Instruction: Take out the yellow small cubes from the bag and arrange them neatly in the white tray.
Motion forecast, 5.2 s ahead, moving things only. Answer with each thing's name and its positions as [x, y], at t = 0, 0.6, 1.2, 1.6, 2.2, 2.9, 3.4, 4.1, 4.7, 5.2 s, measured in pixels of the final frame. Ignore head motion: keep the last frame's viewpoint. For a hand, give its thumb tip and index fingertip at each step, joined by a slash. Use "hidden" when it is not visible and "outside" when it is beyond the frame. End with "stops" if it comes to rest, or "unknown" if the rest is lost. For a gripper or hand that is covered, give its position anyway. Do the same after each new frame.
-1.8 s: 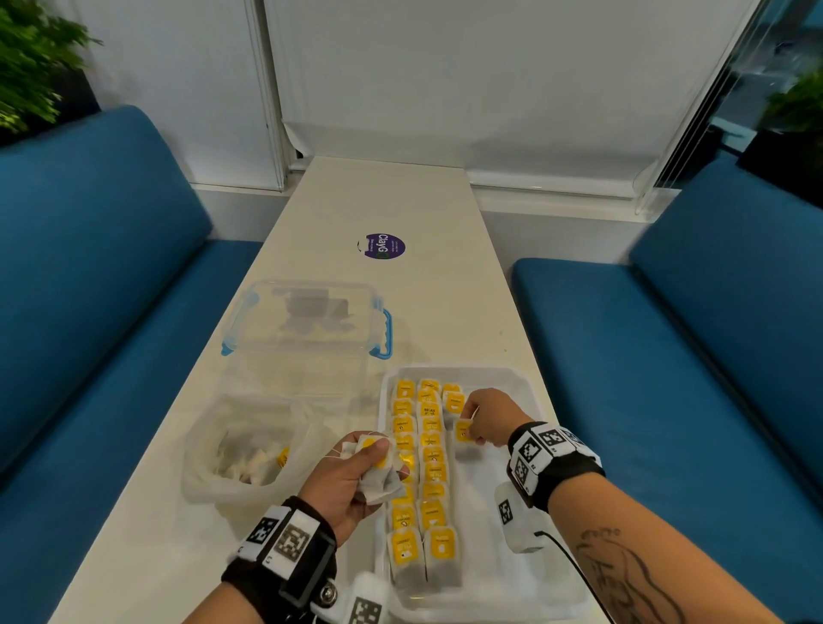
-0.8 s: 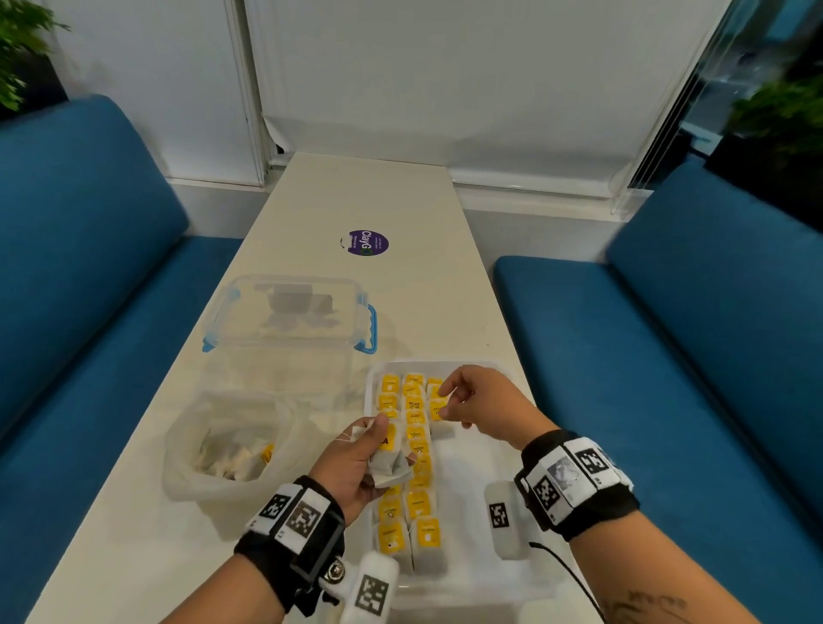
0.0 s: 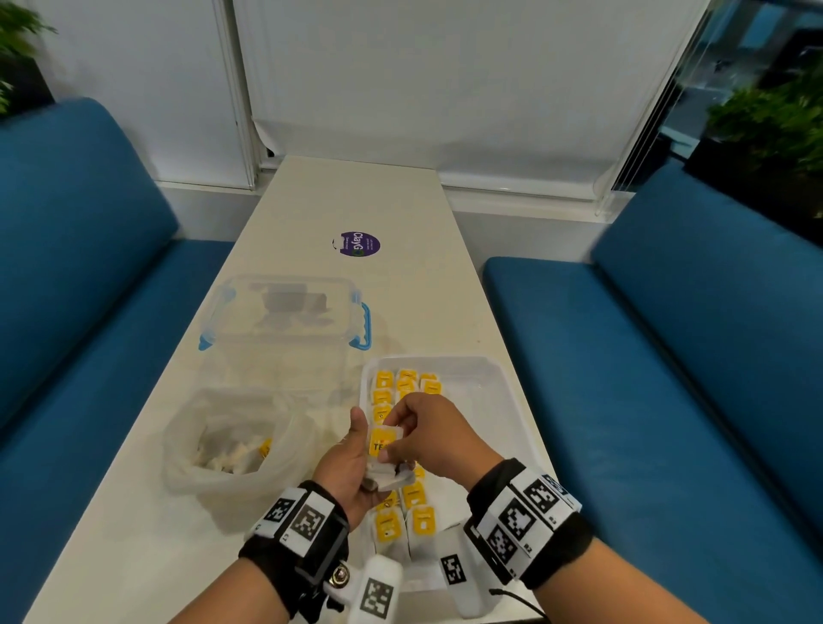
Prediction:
tea bag with yellow tag: [382, 443] [434, 383] [450, 422] [434, 417] hidden hidden hidden [433, 416] stops
tea bag with yellow tag: hidden [379, 443] [366, 427] [365, 428] [386, 439] [430, 414] [434, 440] [449, 405] [438, 433] [437, 437]
bunch of tea bags: [386, 471] [382, 455] [370, 438] [368, 438] [384, 448] [366, 465] [373, 463] [380, 465] [368, 447] [372, 445]
left hand: [357, 403]/[401, 430] [399, 467]/[394, 427] [386, 445]/[378, 412] [386, 446]/[378, 412] [404, 460]/[392, 423] [388, 441]/[382, 438] [401, 452]/[392, 439] [405, 448]/[404, 434] [390, 434]/[389, 420] [393, 433]/[396, 414]
right hand: [375, 456]/[386, 426] [436, 385]/[439, 381] [450, 413]/[454, 415] [439, 417]/[438, 407] [389, 437]/[384, 423] [447, 408]/[433, 402] [438, 422]/[437, 425] [454, 396]/[453, 399] [448, 429]/[443, 427] [432, 410]/[438, 394]

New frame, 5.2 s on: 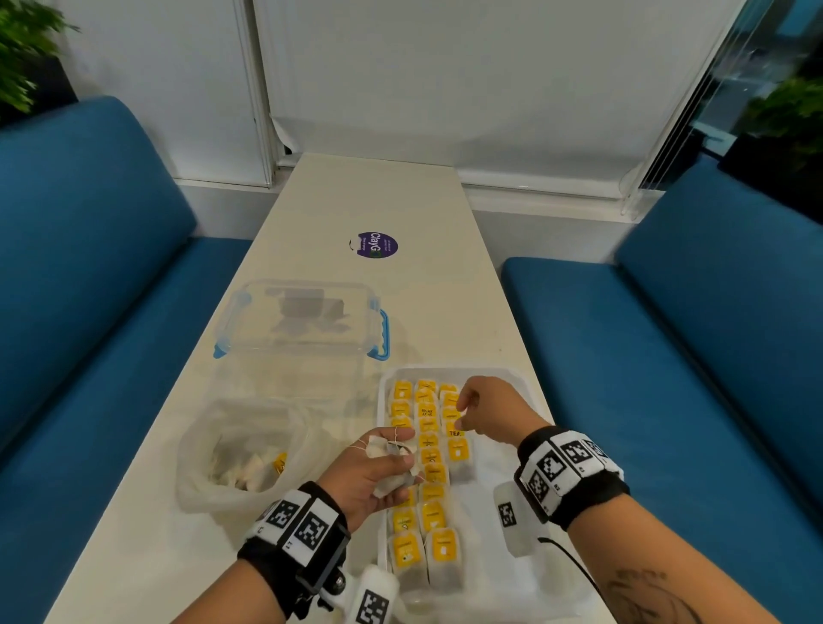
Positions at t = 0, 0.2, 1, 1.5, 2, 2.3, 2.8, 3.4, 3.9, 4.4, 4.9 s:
tea bag with yellow tag: hidden [414, 453] [444, 448] [483, 443] [470, 490] [461, 473] stops
tea bag with yellow tag: hidden hidden hidden hidden hidden hidden [408, 447] [426, 455] [463, 461] [480, 506] [465, 491]
bunch of tea bags: [391, 466] [400, 470] [390, 501] [390, 493] [386, 483] [384, 484] [390, 474] [398, 490] stops
left hand: [414, 453]/[417, 433] [402, 421]/[423, 431] [413, 478]/[413, 458] [411, 474]/[414, 456] [406, 465]/[408, 444] [404, 466]/[406, 446] [388, 432]/[409, 432] [417, 454]/[414, 454] [399, 463]/[407, 460] [402, 465]/[410, 461] [405, 468]/[413, 459]
right hand: [454, 427]/[461, 411] [427, 449]/[430, 431] [444, 431]/[443, 429] [482, 417]/[484, 427] [475, 476]/[469, 473] [469, 460]/[464, 462] [413, 432]/[431, 426] [423, 437]/[431, 442] [468, 443]/[478, 449] [481, 494]/[485, 493] [469, 478]/[470, 477]

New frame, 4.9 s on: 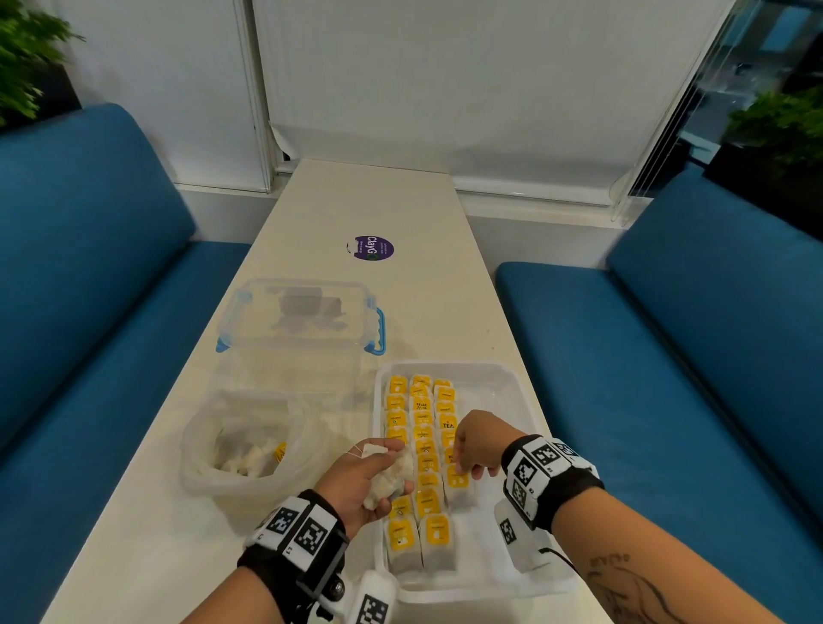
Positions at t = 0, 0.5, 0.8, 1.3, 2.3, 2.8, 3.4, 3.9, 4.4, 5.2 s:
tea bag with yellow tag: hidden hidden [428, 462] [435, 478] [469, 475] [476, 523] [460, 500] stops
tea bag with yellow tag: hidden hidden hidden hidden hidden hidden [393, 450] [415, 461] [425, 470] [485, 551]
bunch of tea bags: [388, 475] [398, 463] [409, 478] [399, 488] [384, 484] [387, 479] [390, 475] [404, 487] [389, 505] hidden
left hand: [399, 454]/[406, 446] [401, 447]/[412, 429] [420, 458]/[429, 431] [421, 462]/[420, 452] [395, 457]/[403, 459] [404, 458]/[406, 458] [411, 453]/[411, 456] [430, 470]/[424, 470] [415, 474]/[413, 474] [393, 484]/[393, 464]
right hand: [461, 467]/[461, 465] [453, 426]/[458, 424] [423, 449]/[424, 436] [443, 459]/[434, 457] [479, 452]/[481, 459] [471, 514]/[469, 498] [451, 488]/[463, 469] [412, 452]/[420, 449] [449, 467]/[411, 458] [476, 526]/[478, 515]

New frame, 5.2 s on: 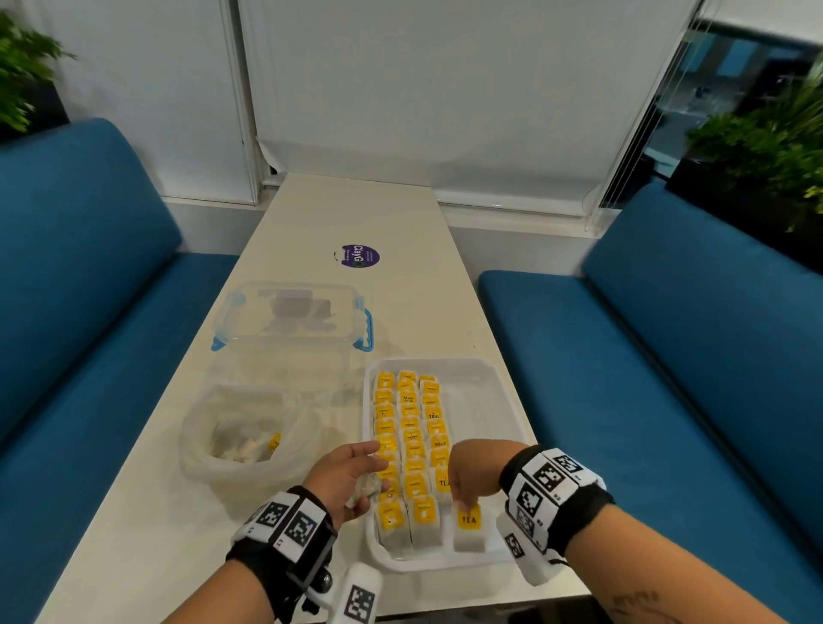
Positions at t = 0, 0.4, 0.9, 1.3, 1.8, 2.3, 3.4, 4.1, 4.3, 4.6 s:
tea bag with yellow tag: [469, 525] [455, 513] stops
tea bag with yellow tag: [364, 488] [365, 487] [372, 477] [403, 439] [432, 396] [424, 408] [455, 391] [450, 385] stops
left hand: [383, 465]/[382, 447] [385, 464]/[383, 446] [389, 448]/[395, 439] [395, 386]/[425, 409] [426, 404]/[429, 397] [415, 402]/[419, 404] [362, 455]/[358, 414] [369, 451]/[363, 417] [348, 410]/[351, 382] [219, 416]/[190, 376]
right hand: [461, 502]/[463, 494] [451, 490]/[455, 480] [442, 457]/[443, 462] [416, 431]/[414, 410] [432, 395]/[449, 395] [439, 404]/[417, 394] [469, 388]/[473, 399] [460, 377]/[470, 382] [438, 345]/[441, 344] [279, 407]/[258, 406]

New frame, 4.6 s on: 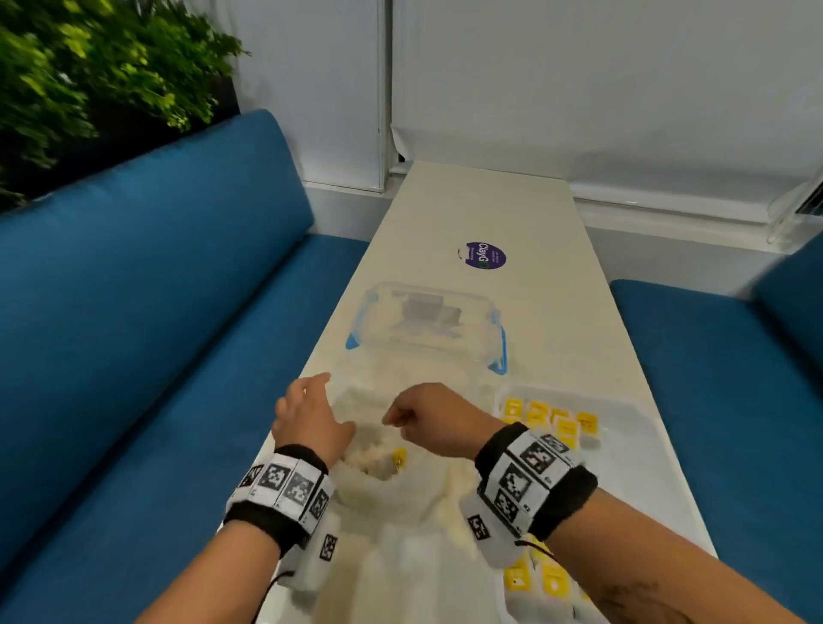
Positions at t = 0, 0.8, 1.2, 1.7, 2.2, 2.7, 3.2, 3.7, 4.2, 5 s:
tea bag with yellow tag: hidden hidden hidden hidden hidden hidden hidden [602, 458] [596, 432] [601, 495]
tea bag with yellow tag: hidden hidden hidden hidden hidden hidden hidden [540, 431] [516, 430] [538, 447]
bunch of tea bags: hidden hidden hidden hidden [382, 428] [499, 410] [586, 467] [573, 465] [542, 466] [553, 487]
translucent plastic bag: [379, 463] [360, 467] [368, 476] [373, 482] [386, 479] [370, 465] stops
left hand: [350, 421]/[327, 374] [316, 436]/[330, 398] [323, 442]/[334, 409] [322, 447]/[336, 410] [336, 448]/[327, 415] [430, 375]/[511, 385] [588, 425]/[615, 440] [575, 429]/[592, 439] [547, 435]/[567, 445] [570, 450]/[576, 457]
right hand: [410, 426]/[387, 419] [364, 490]/[346, 456] [375, 473]/[361, 463] [372, 488]/[372, 483] [382, 437]/[380, 427] [497, 400]/[511, 379] [582, 462]/[580, 439] [588, 464]/[601, 448] [601, 436]/[608, 434] [590, 469]/[604, 471]

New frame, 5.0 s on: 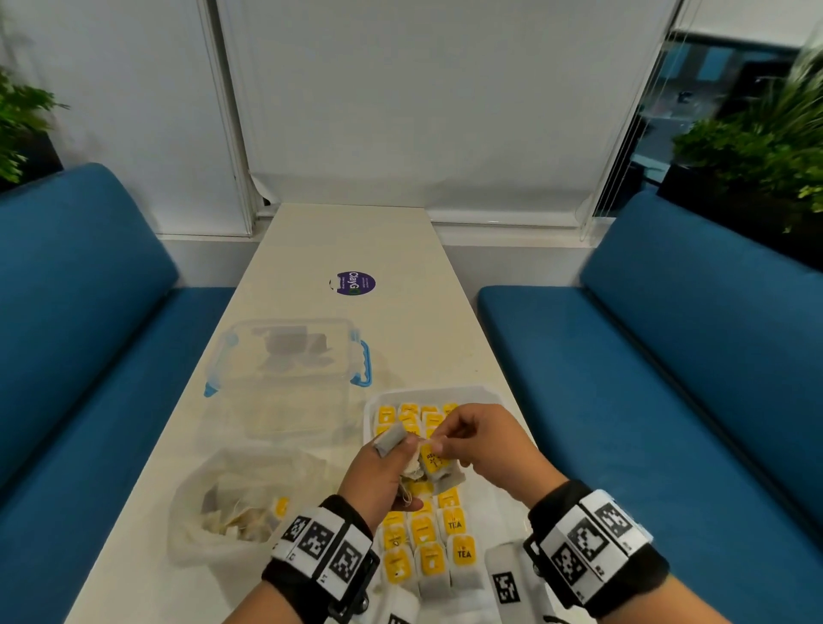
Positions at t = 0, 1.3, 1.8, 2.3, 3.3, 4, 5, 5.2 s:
tea bag with yellow tag: [438, 464] [474, 429] [454, 426] hidden hidden [452, 422] hidden hidden
tea bag with yellow tag: [390, 440] [381, 452] [376, 459] [407, 463] [426, 472] [471, 415] [458, 434] hidden
bunch of tea bags: [406, 471] [404, 478] [398, 485] [423, 502] [404, 498] [395, 495] [405, 474] [404, 468]
left hand: [415, 434]/[423, 439] [405, 448]/[420, 457] [397, 453]/[413, 462] [432, 464]/[442, 478] [417, 460]/[406, 483] [407, 459]/[411, 472] [403, 437]/[413, 446] [390, 429]/[411, 440]
right hand: [429, 445]/[436, 443] [483, 419]/[477, 422] [453, 407]/[459, 412] [414, 441]/[415, 440] [436, 447]/[435, 442] [472, 403]/[475, 415] [438, 414]/[453, 406] [407, 453]/[411, 434]

